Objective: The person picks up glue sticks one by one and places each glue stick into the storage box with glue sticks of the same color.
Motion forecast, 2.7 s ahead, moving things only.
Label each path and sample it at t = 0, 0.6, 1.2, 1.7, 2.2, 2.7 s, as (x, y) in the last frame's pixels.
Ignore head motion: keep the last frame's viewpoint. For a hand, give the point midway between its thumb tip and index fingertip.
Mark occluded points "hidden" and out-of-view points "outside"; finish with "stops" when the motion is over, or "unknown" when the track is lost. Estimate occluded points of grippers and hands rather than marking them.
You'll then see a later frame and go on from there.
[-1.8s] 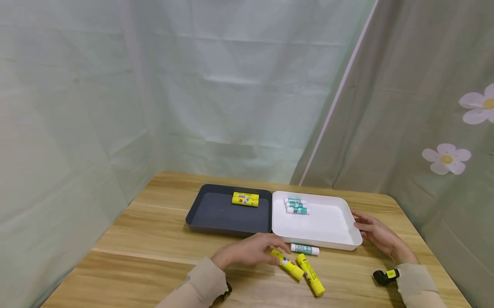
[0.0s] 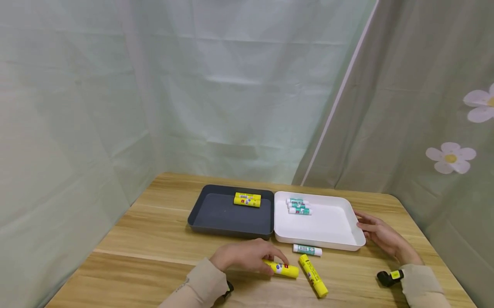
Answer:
yellow glue stick: (281, 269) (274, 256) (262, 233) (256, 225) (249, 211) (249, 201)
left hand: (273, 271) (266, 258) (253, 236) (247, 226) (239, 212) (239, 202)

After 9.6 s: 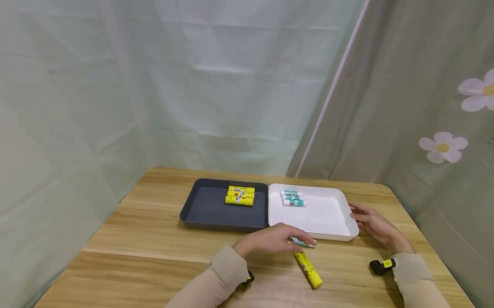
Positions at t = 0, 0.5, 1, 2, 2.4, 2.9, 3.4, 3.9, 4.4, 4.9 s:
yellow glue stick: (308, 268) (309, 269) (309, 269) (308, 268) (302, 261) (298, 251) (284, 230) (277, 224) (254, 206) (247, 202)
left hand: (301, 249) (301, 265) (299, 269) (297, 270) (292, 262) (287, 252) (274, 232) (266, 225) (243, 208) (235, 203)

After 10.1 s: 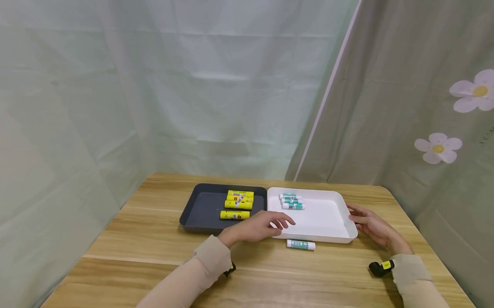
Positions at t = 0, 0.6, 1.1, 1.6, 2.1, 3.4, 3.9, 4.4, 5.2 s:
white and green glue stick: (301, 245) (301, 245) (301, 245) (303, 248) (304, 252) (306, 254) (302, 232) (293, 211) (294, 208)
left hand: (279, 229) (290, 241) (295, 250) (296, 254) (299, 258) (297, 257) (294, 233) (286, 214) (288, 210)

